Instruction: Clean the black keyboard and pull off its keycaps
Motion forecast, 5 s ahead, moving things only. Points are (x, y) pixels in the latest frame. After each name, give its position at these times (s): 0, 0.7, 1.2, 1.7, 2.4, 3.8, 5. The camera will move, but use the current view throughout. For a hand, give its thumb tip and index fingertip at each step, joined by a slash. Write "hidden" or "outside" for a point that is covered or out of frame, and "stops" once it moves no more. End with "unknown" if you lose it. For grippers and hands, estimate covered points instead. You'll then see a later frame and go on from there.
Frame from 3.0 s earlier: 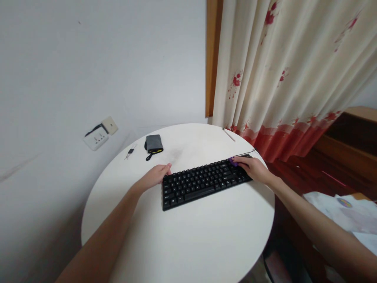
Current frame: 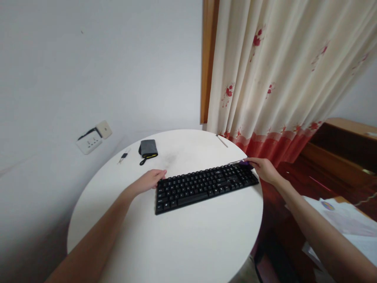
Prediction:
purple cleaning cloth: (246, 164) (249, 164) (252, 185) (241, 165) (246, 163) (247, 174) (243, 166)
right hand: (250, 162)/(243, 161) (252, 162)/(245, 160) (258, 184)/(248, 181) (248, 166)/(240, 162) (249, 164)/(244, 160) (253, 178)/(246, 172) (249, 168)/(243, 163)

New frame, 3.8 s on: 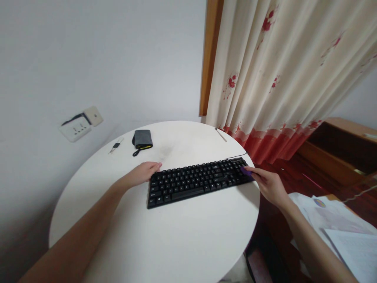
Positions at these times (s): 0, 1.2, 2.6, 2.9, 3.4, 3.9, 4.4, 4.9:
purple cleaning cloth: (246, 171) (242, 162) (250, 161) (239, 171) (234, 161) (255, 191) (235, 162) (250, 165)
right hand: (252, 175)/(245, 169) (247, 164)/(242, 160) (253, 163)/(248, 159) (243, 176)/(236, 171) (239, 161)/(233, 158) (259, 187)/(249, 183) (242, 161)/(233, 161) (255, 162)/(249, 160)

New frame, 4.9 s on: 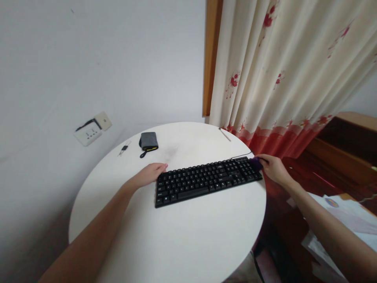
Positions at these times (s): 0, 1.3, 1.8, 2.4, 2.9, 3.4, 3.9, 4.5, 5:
purple cleaning cloth: (256, 164) (249, 174) (235, 170) (197, 184) (222, 169) (202, 183) (184, 181) (177, 171) (162, 178)
left hand: (169, 166)/(163, 175) (169, 166)/(164, 175) (169, 166)/(163, 175) (169, 166)/(164, 176) (169, 166)/(164, 175) (169, 167)/(164, 176) (168, 165)/(165, 176) (165, 162)/(161, 175) (159, 159)/(159, 170)
right hand: (261, 160)/(255, 159) (252, 176)/(250, 171) (240, 168)/(235, 163) (204, 190)/(193, 187) (229, 169)/(223, 165) (211, 177)/(204, 173) (190, 188)/(182, 186) (187, 169)/(182, 170) (173, 173)/(165, 175)

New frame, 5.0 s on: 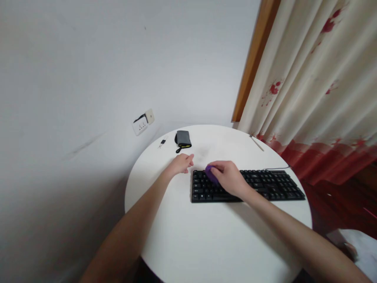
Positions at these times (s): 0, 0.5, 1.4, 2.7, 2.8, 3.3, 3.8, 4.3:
purple cleaning cloth: (211, 173) (181, 195) (215, 161) (226, 154) (233, 151) (245, 134) (247, 142) (247, 142)
left hand: (194, 155)/(192, 166) (192, 152)/(192, 163) (217, 165)/(217, 163) (196, 150)/(196, 150) (195, 150)/(195, 149) (187, 144)/(188, 146) (192, 153)/(192, 154) (175, 153)/(172, 149)
right hand: (212, 170)/(204, 171) (186, 194)/(177, 196) (226, 153)/(218, 153) (232, 146)/(230, 150) (237, 142)/(235, 145) (251, 129)/(251, 130) unknown

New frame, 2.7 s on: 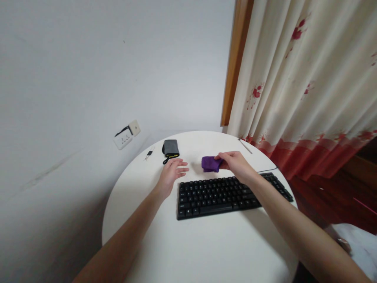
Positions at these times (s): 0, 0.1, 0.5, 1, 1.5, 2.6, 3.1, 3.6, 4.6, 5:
purple cleaning cloth: (211, 164) (218, 159) (232, 138) (236, 146) stops
wire keycap puller with black grip: (150, 153) (150, 153) (150, 153) (150, 153) (150, 153) (152, 153) (197, 154) (206, 160) (196, 182) (195, 183)
left hand: (181, 162)/(182, 161) (180, 161)/(181, 160) (172, 156)/(173, 157) (179, 164)/(179, 165) (163, 164)/(159, 161) (155, 155)/(149, 151) (199, 154)/(197, 149) (194, 156)/(194, 156) (185, 197)/(188, 195) (185, 195)/(188, 195)
right hand: (217, 154)/(215, 158) (222, 149)/(221, 152) (239, 133)/(239, 134) unknown

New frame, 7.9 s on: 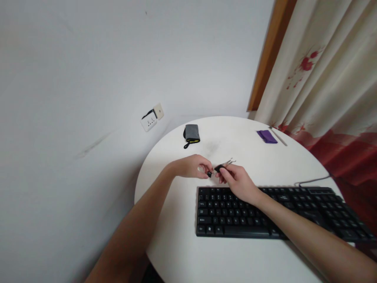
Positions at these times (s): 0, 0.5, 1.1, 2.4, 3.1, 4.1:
wire keycap puller with black grip: (219, 167) (235, 155) (235, 156) (224, 168) (213, 186) (220, 172)
black keycap: (209, 174) (223, 163) (220, 158) (199, 148) stops
left hand: (208, 181)/(212, 176) (222, 167)/(225, 160) (219, 160)/(222, 158) (200, 150)/(198, 142) (208, 196)/(210, 188) (215, 192)/(216, 188)
right hand: (220, 169)/(219, 179) (235, 154)/(231, 161) (235, 153)/(234, 160) (224, 166)/(225, 176) (217, 187)/(212, 191) (219, 172)/(218, 181)

